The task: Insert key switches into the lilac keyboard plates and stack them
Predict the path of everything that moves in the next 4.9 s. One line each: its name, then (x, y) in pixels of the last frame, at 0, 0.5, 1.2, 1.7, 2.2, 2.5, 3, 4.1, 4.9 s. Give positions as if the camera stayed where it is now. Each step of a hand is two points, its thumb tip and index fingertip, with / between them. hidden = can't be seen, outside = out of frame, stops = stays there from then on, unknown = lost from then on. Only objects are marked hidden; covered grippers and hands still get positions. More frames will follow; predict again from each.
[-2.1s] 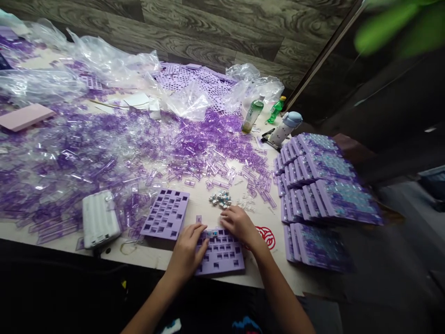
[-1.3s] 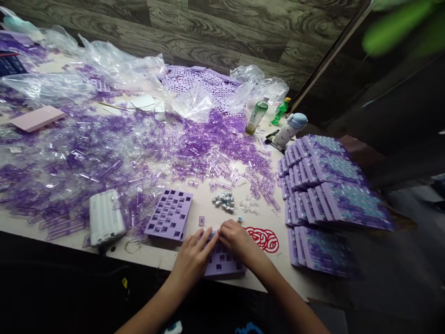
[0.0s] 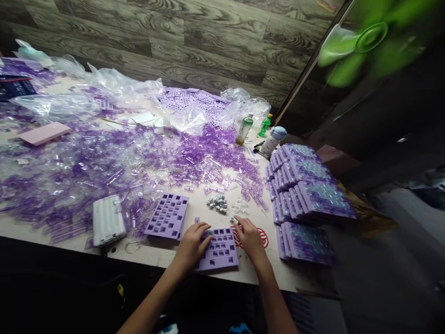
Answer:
left hand: (210, 236)/(212, 227) (210, 235)/(213, 230) (207, 233)/(205, 214) (208, 237)/(208, 218) (212, 235)/(212, 227) (212, 226)/(222, 226) (215, 230)/(216, 239) (203, 246)/(218, 231) (202, 251)/(212, 235)
right hand: (236, 225)/(233, 217) (221, 233)/(218, 230) (229, 219)/(225, 213) (235, 216)/(232, 213) (239, 208)/(239, 206) (221, 233)/(217, 226) (218, 234)/(216, 229) stops

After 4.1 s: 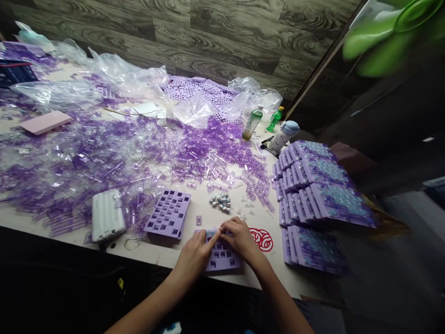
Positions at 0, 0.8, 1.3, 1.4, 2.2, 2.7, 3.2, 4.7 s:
left hand: (204, 247)/(219, 231) (203, 253)/(214, 236) (202, 246)/(207, 233) (206, 243)/(210, 232) (211, 243)/(216, 231) (222, 253)/(229, 242) (215, 255)/(214, 252) (200, 229)/(203, 231)
right hand: (221, 235)/(220, 233) (218, 235)/(218, 232) (238, 229)/(234, 230) (244, 226)/(239, 226) (247, 208)/(243, 205) (245, 204)/(242, 202) (207, 191)/(204, 191) (207, 224)/(206, 221)

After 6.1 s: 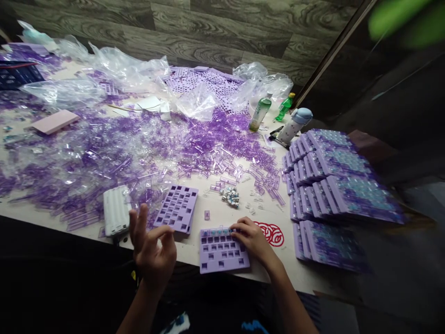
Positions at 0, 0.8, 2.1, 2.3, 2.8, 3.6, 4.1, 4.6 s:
lilac keyboard plate: (224, 250) (226, 250) (226, 250) (226, 250) (226, 249) (225, 248) (227, 251) (235, 244)
left hand: (167, 228)/(173, 229) (196, 229)/(195, 222) (223, 238)/(230, 229) (222, 240)/(232, 231) (220, 243)/(233, 232) (220, 243)/(232, 232) (227, 237)/(227, 230) (241, 258)/(235, 241)
right hand: (234, 233)/(230, 231) (236, 231)/(233, 224) (235, 235)/(231, 229) (234, 234)/(231, 230) (234, 233)/(231, 231) (232, 232)/(230, 229) (244, 231)/(243, 224) (242, 252)/(245, 236)

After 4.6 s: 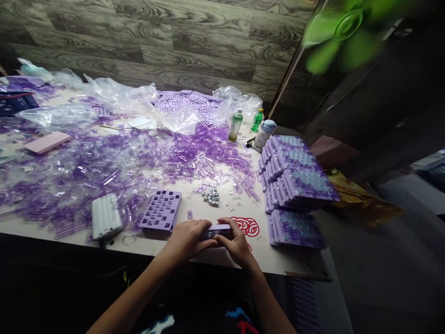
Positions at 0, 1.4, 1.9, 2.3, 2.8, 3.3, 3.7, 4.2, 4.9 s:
lilac keyboard plate: (211, 233) (195, 246) (200, 240) (200, 242) stops
small translucent purple keycap: (190, 214) (190, 214) (190, 214) (190, 214) (190, 214) (195, 210) (202, 217) hidden hidden
left hand: (215, 242)/(210, 230) (200, 233)/(202, 228) (206, 227)/(208, 222) (206, 228)/(207, 223) (204, 228)/(205, 223) (202, 229)/(204, 224) (204, 227)/(205, 220) (203, 234)/(211, 223) (203, 235)/(212, 224)
right hand: (216, 237)/(219, 225) (217, 205)/(214, 202) (214, 222)/(211, 221) (212, 227)/(208, 225) (210, 228)/(206, 223) (204, 214)/(202, 211) (214, 225)/(209, 221) stops

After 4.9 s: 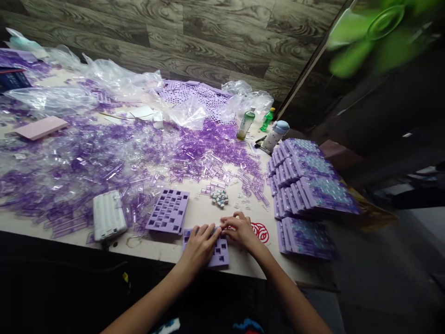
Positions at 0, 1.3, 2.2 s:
lilac keyboard plate: (206, 248) (224, 237) (224, 237)
left hand: (213, 241)/(222, 229) (162, 233)/(157, 213) (186, 247)/(194, 247)
right hand: (223, 231)/(220, 228) (235, 223)/(231, 211) (278, 221)/(307, 228)

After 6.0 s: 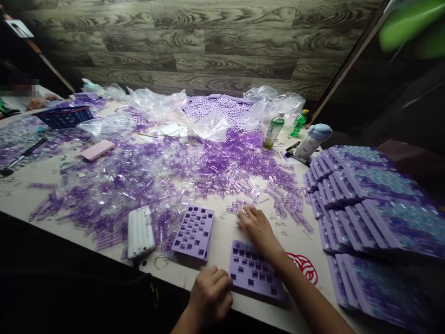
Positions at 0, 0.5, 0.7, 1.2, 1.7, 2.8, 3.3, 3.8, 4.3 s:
small key switch: hidden (238, 218) (247, 239) hidden hidden hidden hidden hidden hidden
left hand: (224, 288)/(230, 288) (231, 286)/(233, 283) (234, 285)/(236, 285) (238, 264)/(235, 240) (238, 265)/(235, 239) (240, 266)/(234, 239) (211, 244)/(222, 234) (227, 253)/(234, 251) (232, 260)/(234, 272)
right hand: (239, 220)/(237, 212) (241, 223)/(238, 219) (249, 245)/(245, 238) (244, 254)/(239, 250) (242, 251)/(240, 248) (222, 215)/(220, 214) (224, 243)/(216, 234) (232, 264)/(223, 256) (237, 268)/(231, 261)

